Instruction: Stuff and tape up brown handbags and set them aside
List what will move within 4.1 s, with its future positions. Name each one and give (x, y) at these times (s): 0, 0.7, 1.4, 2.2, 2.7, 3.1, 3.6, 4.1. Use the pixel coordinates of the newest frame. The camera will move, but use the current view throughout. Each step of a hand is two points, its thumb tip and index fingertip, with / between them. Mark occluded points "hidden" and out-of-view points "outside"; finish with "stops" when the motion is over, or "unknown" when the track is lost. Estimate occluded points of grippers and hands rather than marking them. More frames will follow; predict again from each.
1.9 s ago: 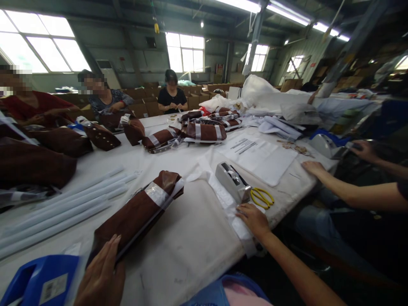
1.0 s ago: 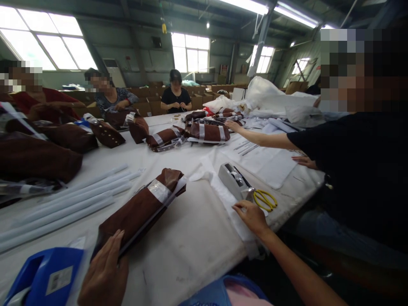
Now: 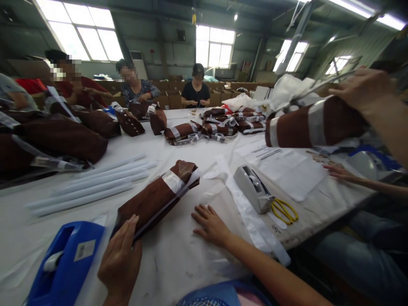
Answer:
brown handbag with white bands: (158, 197) (150, 184) (184, 220) stops
translucent white wrapping strip: (204, 234) (186, 240) (174, 274) (166, 190) (163, 196) (165, 191) (165, 192) (161, 195)
left hand: (135, 236)/(134, 218) (125, 226)/(112, 213) (160, 251)/(171, 238) (162, 251)/(172, 238) (163, 253)/(172, 239) (164, 250)/(174, 237) stops
right hand: (194, 233)/(192, 215) (159, 217)/(165, 199) (184, 204)/(175, 203) (161, 199)/(160, 203) (158, 200)/(156, 202) (163, 197)/(162, 199) (161, 199)/(161, 200) (160, 198)/(158, 202)

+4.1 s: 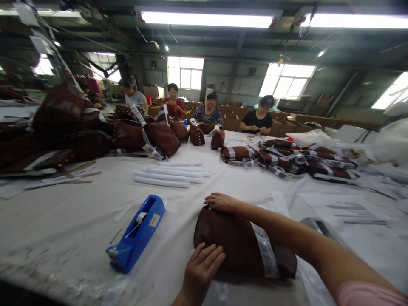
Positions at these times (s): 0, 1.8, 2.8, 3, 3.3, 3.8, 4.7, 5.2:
translucent white wrapping strip: (212, 206) hidden (227, 236) (223, 238) (219, 239) outside (219, 205) (220, 234)

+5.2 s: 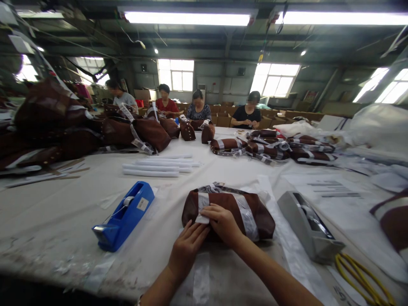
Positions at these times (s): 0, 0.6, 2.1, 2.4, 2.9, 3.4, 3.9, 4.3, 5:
translucent white wrapping strip: (203, 208) (204, 211) (205, 212) (204, 214) (204, 218) (204, 218) (205, 218) (205, 220) (204, 211)
left hand: (200, 236)/(210, 228) (193, 235)/(199, 224) (200, 243)/(206, 229) (199, 240)/(207, 230) (197, 238)/(207, 229) (197, 239)/(207, 229) (197, 239)/(207, 230) (197, 238)/(207, 229) (197, 240)/(205, 232)
right hand: (207, 215)/(198, 214) (209, 233)/(198, 229) (205, 238)/(205, 227) (213, 254)/(206, 244) (205, 267)/(198, 263) (203, 292)/(196, 266) (206, 262)/(200, 256) (207, 266)/(201, 265) (208, 231)/(203, 230)

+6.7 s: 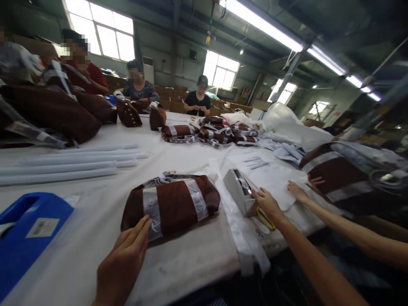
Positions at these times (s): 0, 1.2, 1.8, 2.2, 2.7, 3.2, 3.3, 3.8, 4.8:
brown handbag with white bands: (173, 205) (171, 206) (170, 206) (167, 205) (167, 208) (171, 207) (170, 209) (177, 206) (170, 247)
translucent white wrapping strip: (152, 212) (152, 213) (150, 214) (146, 213) (150, 223) (150, 214) (149, 216) (151, 214) (127, 265)
left hand: (144, 236)/(152, 217) (145, 239)/(153, 217) (142, 231)/(139, 211) (141, 231)/(133, 210) (140, 234)/(144, 215) (138, 240)/(149, 224) (138, 241)/(151, 224) (131, 224)/(126, 210) (99, 236)/(95, 219)
right hand: (251, 188)/(250, 191) (263, 212)/(262, 214) (234, 226)/(225, 223) (152, 226)/(159, 222) (149, 214)/(153, 208) (151, 177)/(153, 173) (149, 188)/(144, 179) (197, 179)/(200, 171) (212, 207)/(212, 193)

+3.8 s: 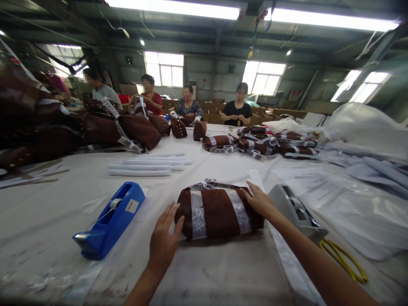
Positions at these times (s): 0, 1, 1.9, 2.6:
brown handbag with white bands: (219, 212) (216, 249) (213, 236) (210, 237)
translucent white wrapping strip: (198, 214) (183, 251) (184, 219) (183, 233)
left hand: (184, 218)/(180, 205) (166, 221)/(162, 208) (209, 224)/(209, 209) (225, 231)/(227, 215)
right hand: (239, 190)/(242, 182) (258, 221)/(257, 207) (216, 228)/(216, 209) (230, 223)/(226, 209)

